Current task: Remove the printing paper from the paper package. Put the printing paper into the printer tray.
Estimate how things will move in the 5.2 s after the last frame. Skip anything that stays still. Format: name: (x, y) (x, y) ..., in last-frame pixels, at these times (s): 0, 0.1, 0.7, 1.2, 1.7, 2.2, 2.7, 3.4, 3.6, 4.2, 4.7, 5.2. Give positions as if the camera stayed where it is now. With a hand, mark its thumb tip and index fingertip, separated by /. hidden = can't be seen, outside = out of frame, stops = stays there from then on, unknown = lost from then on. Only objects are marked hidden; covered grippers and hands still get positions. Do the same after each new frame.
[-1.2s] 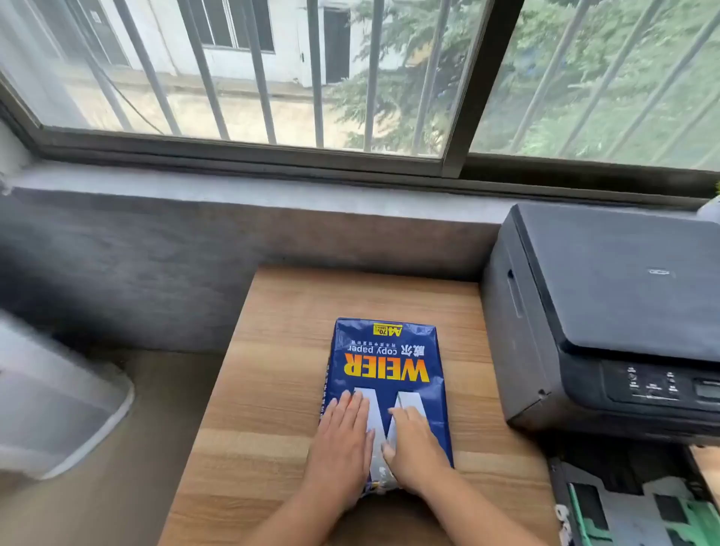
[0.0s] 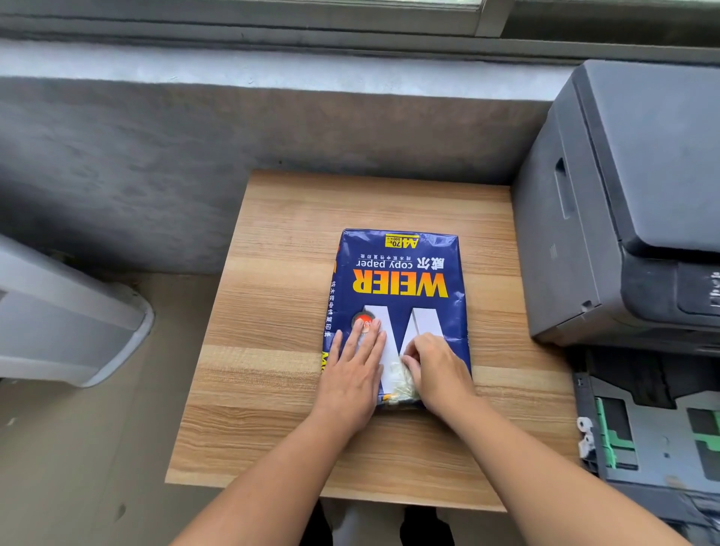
stack of white printing paper: hidden hidden hidden hidden (430, 418) (414, 437) (393, 500) outside outside outside outside (708, 439)
left hand: (378, 366)/(377, 337) (377, 362)/(379, 332) (387, 376)/(376, 339) (382, 389)/(370, 350) (381, 389)/(370, 350) (380, 385)/(372, 347) (346, 416)/(315, 387) (578, 482)/(559, 449) (647, 495)/(610, 438) (692, 453)/(629, 404) (662, 439)/(610, 398) (655, 453)/(632, 425)
right hand: (404, 353)/(409, 357) (404, 360)/(408, 363) (397, 488)/(410, 497) (431, 421)/(458, 409) (450, 412)/(460, 408) (452, 477)/(452, 466) (437, 483)/(427, 465) outside outside outside outside outside

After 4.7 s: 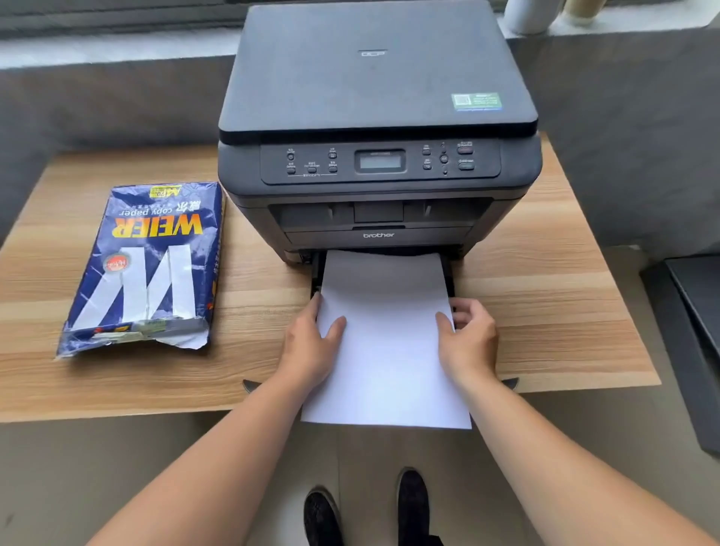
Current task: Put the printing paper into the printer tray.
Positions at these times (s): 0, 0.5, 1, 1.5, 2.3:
stack of white printing paper: (385, 335) (383, 312) (376, 305) stops
left hand: (340, 316)/(315, 293) (337, 330)/(331, 313) (340, 333)/(329, 311) (331, 326)/(311, 311) (359, 420)/(355, 413)
right hand: (443, 314)/(449, 305) (431, 280)/(439, 275) (424, 278)/(440, 264) (451, 329)/(454, 326) (415, 420)/(416, 421)

